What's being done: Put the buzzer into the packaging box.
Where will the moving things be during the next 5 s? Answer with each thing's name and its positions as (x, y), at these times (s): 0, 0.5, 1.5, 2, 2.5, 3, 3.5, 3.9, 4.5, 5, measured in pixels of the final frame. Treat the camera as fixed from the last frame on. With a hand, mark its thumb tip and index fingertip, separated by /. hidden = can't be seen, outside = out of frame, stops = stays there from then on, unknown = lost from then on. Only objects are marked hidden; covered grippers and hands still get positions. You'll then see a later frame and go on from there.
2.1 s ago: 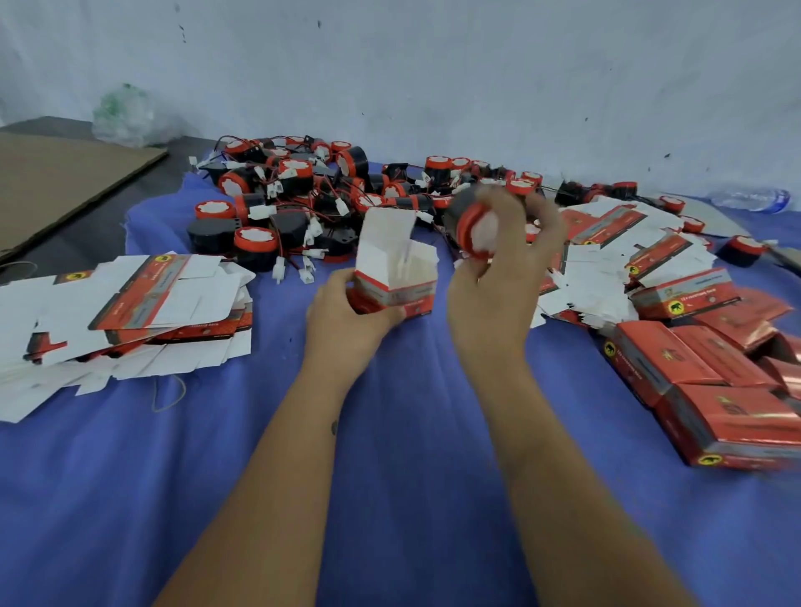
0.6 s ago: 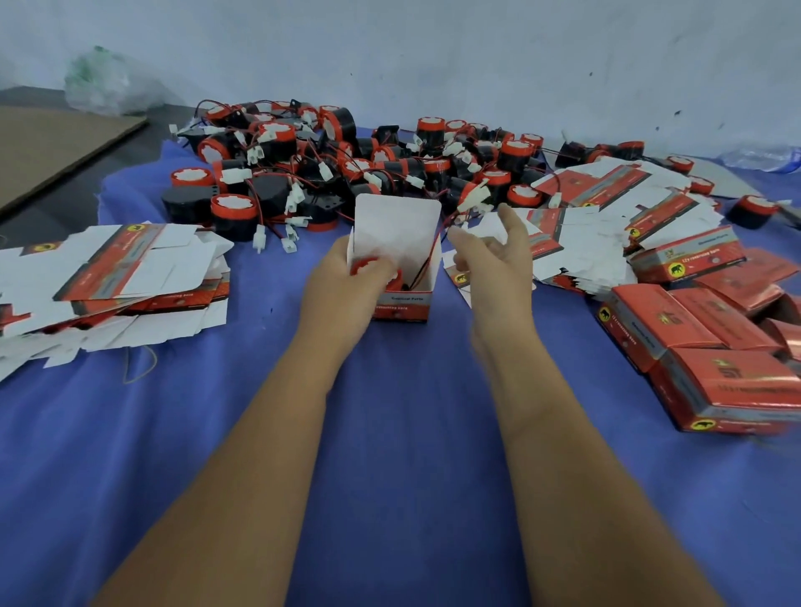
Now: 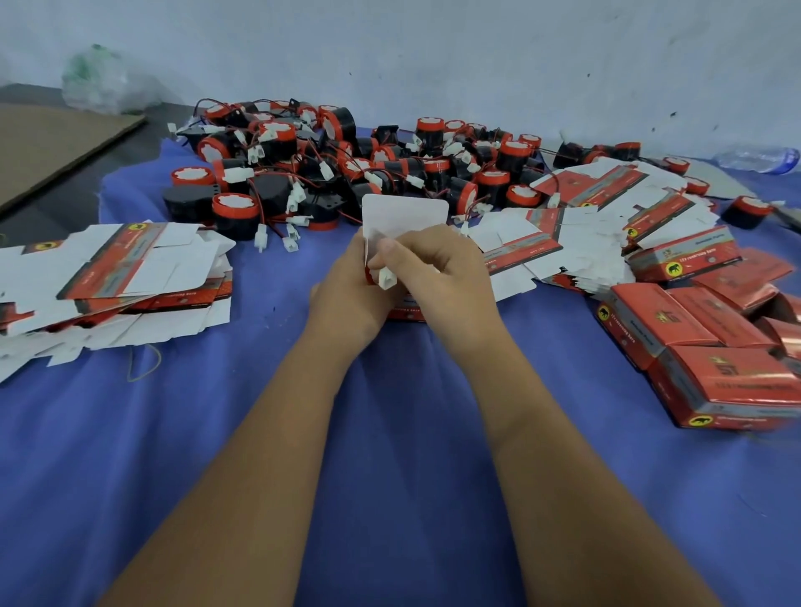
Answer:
red and black buzzer: (374, 272) (388, 272) (394, 271) hidden hidden hidden hidden hidden hidden hidden
left hand: (408, 260)/(405, 259) (407, 267)/(407, 242) (373, 257)/(385, 233) (355, 257)/(379, 245) (384, 278)/(397, 237) (383, 265)/(389, 247) (377, 259)/(371, 239) (377, 253)/(372, 239) (384, 278)/(383, 254) (382, 269)/(387, 241)
right hand: (387, 243)/(373, 272) (416, 240)/(414, 213) (413, 265)/(431, 218) (437, 269)/(414, 255) (407, 277)/(406, 247) (414, 257)/(412, 243) (433, 259)/(431, 257) (433, 264)/(433, 263) (437, 268)/(438, 265) (442, 266)/(437, 260)

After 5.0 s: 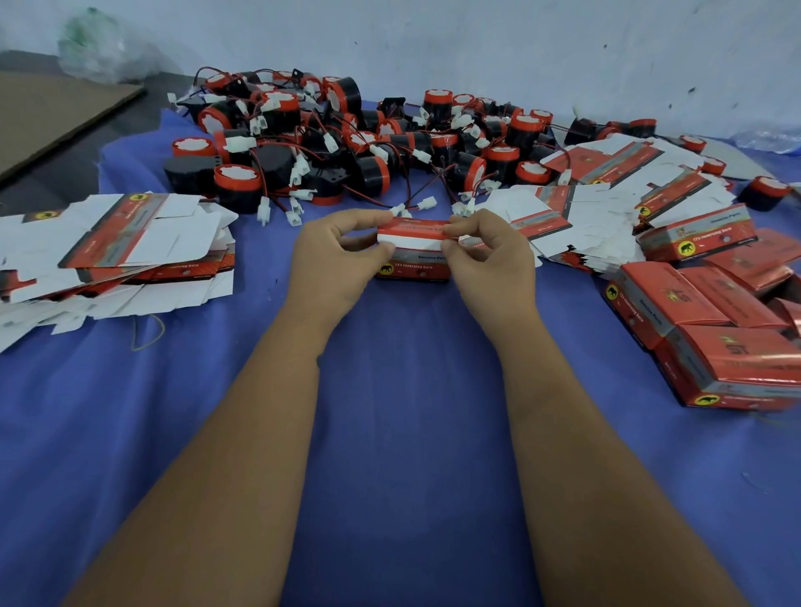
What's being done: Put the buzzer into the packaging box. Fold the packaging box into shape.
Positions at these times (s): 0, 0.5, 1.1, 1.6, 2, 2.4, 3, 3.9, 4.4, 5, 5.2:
red packaging box: (413, 249) (412, 252) (417, 251) (415, 252) (442, 291) (585, 287) (613, 305) stops
red packaging box: (533, 227) (533, 227) (533, 227) (533, 227) (533, 227) (533, 227) (394, 194) (423, 219) (412, 209) (445, 225) (452, 220)
left hand: (387, 243)/(393, 213) (391, 240)/(389, 217) (403, 259)/(394, 249) (383, 215)/(391, 259) (399, 228)/(426, 257) (412, 251)/(432, 274) (362, 236)/(378, 236) (369, 239)/(390, 189) (407, 218)/(371, 185) (455, 258)/(401, 168) (459, 266)/(412, 169)
right hand: (448, 242)/(444, 235) (446, 243)/(445, 241) (453, 269)/(443, 247) (416, 268)/(435, 247) (427, 289)/(471, 271) (609, 307)/(616, 277) (389, 261)/(373, 253) (487, 230)/(479, 245) (459, 233)/(454, 240) (497, 211)/(487, 230) (502, 201)/(491, 215)

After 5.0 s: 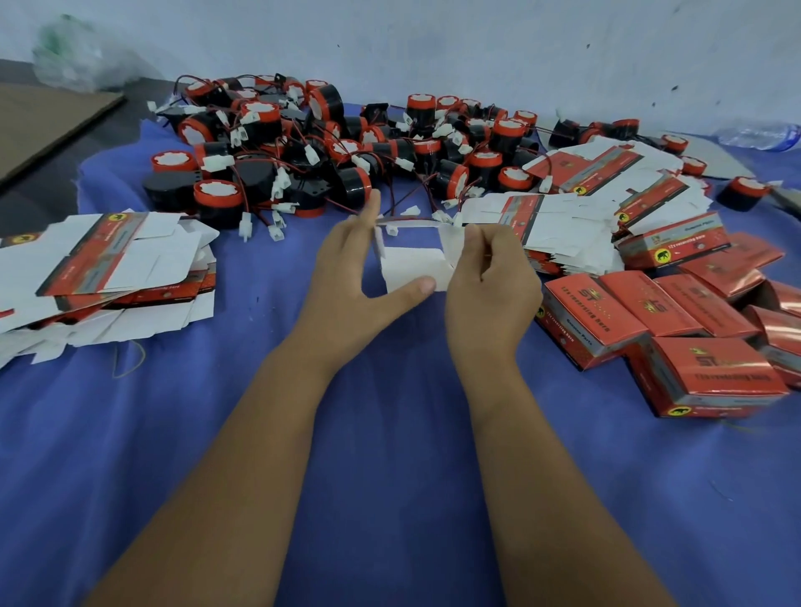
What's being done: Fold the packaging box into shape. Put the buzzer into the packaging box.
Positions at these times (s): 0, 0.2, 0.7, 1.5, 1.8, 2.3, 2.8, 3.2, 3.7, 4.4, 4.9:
red packaging box: (416, 254) (421, 251) (438, 261) (391, 259) (401, 266) (408, 269) (403, 283) (402, 279) (413, 260) (274, 203) (259, 198)
left hand: (431, 279)/(378, 187) (435, 287)/(387, 190) (454, 319)/(407, 192) (379, 225)/(382, 215) (387, 236)/(391, 211) (371, 243)/(389, 199) (373, 239)/(388, 245) (388, 258)/(388, 217) (389, 230)/(375, 188) (307, 214)/(268, 220) (294, 204)/(259, 216)
right hand: (473, 229)/(464, 248) (477, 221)/(465, 235) (513, 229)/(491, 244) (401, 238)/(407, 215) (415, 257)/(409, 233) (424, 237)/(413, 223) (426, 257)/(417, 243) (413, 270)/(414, 234) (445, 232)/(428, 223) (388, 252)/(392, 216) (361, 240)/(358, 244)

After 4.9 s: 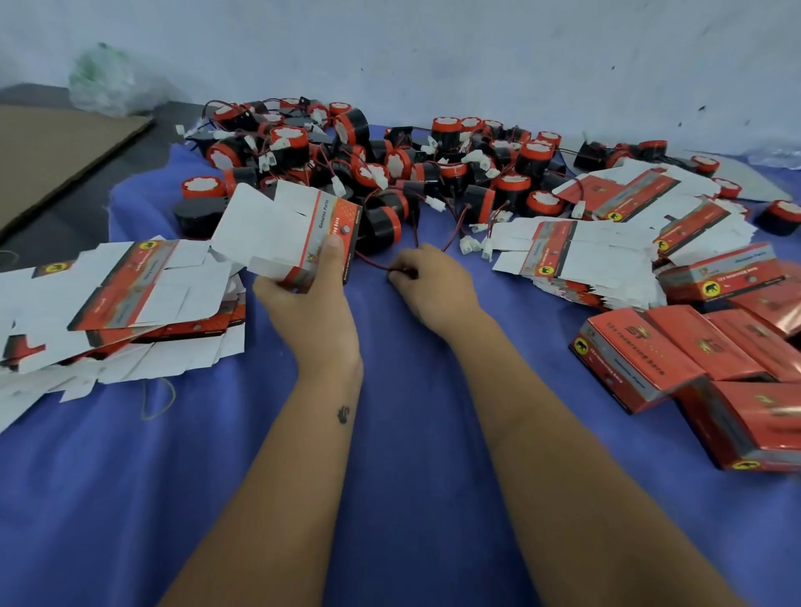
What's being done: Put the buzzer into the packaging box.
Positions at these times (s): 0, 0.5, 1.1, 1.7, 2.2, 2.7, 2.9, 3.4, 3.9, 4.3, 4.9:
red packaging box: (298, 235) (305, 241) (351, 237) (369, 241) (417, 270) (418, 288) (417, 293) (422, 312) (430, 310) (426, 311) (434, 309)
red and black buzzer: (379, 228) (423, 310) (420, 332) (435, 325) (525, 268) (428, 302) (427, 296) (408, 309) (414, 307) (411, 301) (417, 304)
left hand: (328, 236)/(293, 249) (321, 245)/(296, 250) (369, 249)/(334, 245) (401, 267)/(354, 257) (434, 318)/(409, 260) (412, 327)/(414, 287) (413, 328)/(409, 262) (398, 299)/(412, 259) (432, 303)/(415, 261) (410, 289)/(420, 262) (415, 294)/(416, 259)
right hand: (391, 268)/(387, 273) (483, 302)/(476, 284) (403, 340)/(405, 308) (404, 323)/(414, 313) (480, 268)/(544, 224) (414, 319)/(427, 264) (420, 314)/(430, 285) (491, 268)/(491, 293) (468, 271)/(456, 314) (440, 276)/(414, 268) (465, 291)/(461, 283)

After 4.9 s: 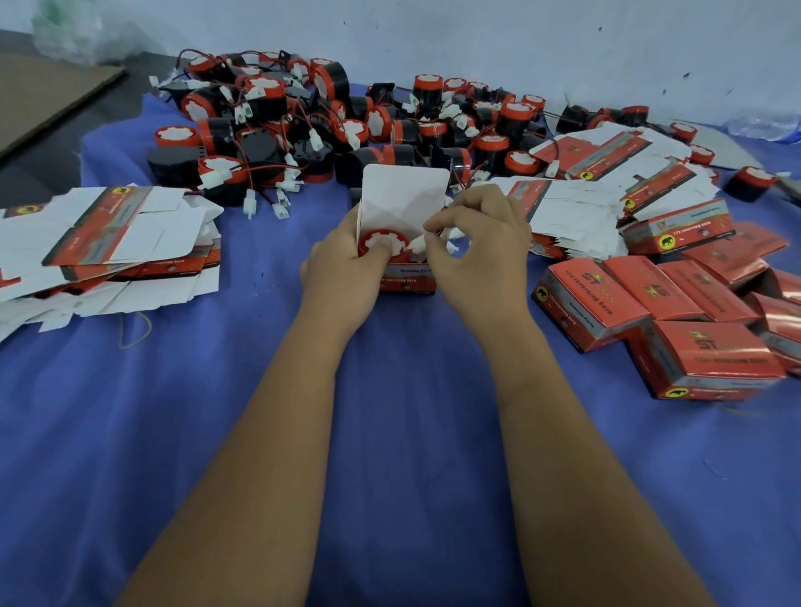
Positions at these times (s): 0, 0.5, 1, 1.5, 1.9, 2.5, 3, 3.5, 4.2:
left hand: (384, 238)/(387, 206) (386, 239)/(390, 210) (387, 235)/(385, 206) (355, 223)/(371, 228) (378, 241)/(388, 216) (369, 243)/(397, 224) (388, 262)/(400, 219) (383, 237)/(393, 219) (394, 269)/(391, 250)
right hand: (432, 236)/(428, 229) (424, 241)/(422, 238) (433, 239)/(434, 221) (433, 239)/(412, 216) (430, 245)/(433, 202) (436, 256)/(416, 243) (403, 264)/(408, 226) (415, 240)/(412, 218) (441, 263)/(429, 248)

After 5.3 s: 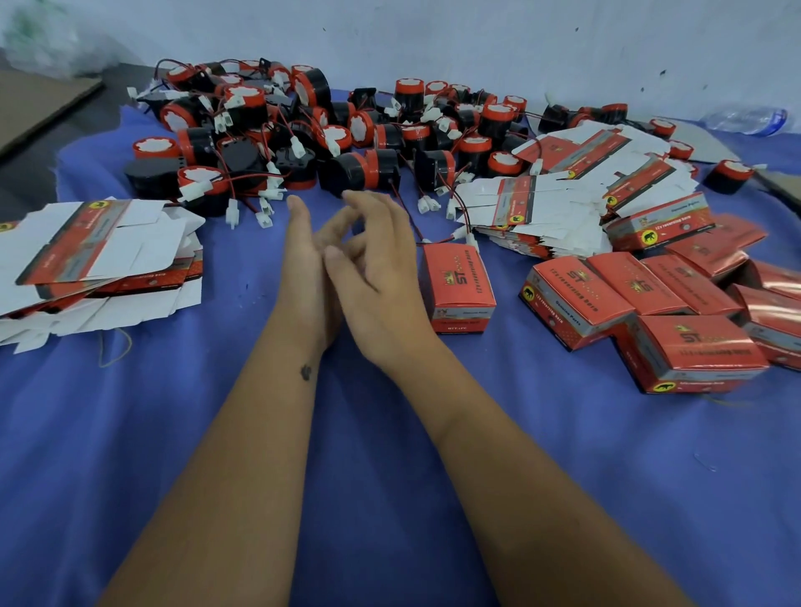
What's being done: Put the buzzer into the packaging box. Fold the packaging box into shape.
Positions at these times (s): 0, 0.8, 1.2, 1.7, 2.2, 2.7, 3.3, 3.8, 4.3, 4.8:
red packaging box: (457, 287) (602, 309) stops
red and black buzzer: (353, 208) (353, 208) (360, 210) (355, 209) (295, 199) stops
flat red and white box blank: (513, 202) (513, 202) (477, 201) (461, 211) (428, 226) (398, 229) (400, 233) (408, 239) (428, 227) (430, 225)
left hand: (303, 194)/(381, 205) (373, 229)/(404, 235) (376, 231)/(404, 237) (413, 243)/(421, 199) (346, 253)/(338, 238) (389, 276)/(381, 243) (382, 267)/(371, 233) (391, 270)/(381, 247) (424, 265)/(386, 193) (424, 239)/(386, 166)
right hand: (336, 249)/(345, 201) (482, 248)/(536, 196) (463, 247)/(475, 193) (431, 256)/(411, 237) (429, 245)/(409, 239) (423, 262)/(427, 243) (403, 267)/(423, 245) (438, 234)/(446, 245) (489, 203)/(469, 221) (475, 206)/(464, 196)

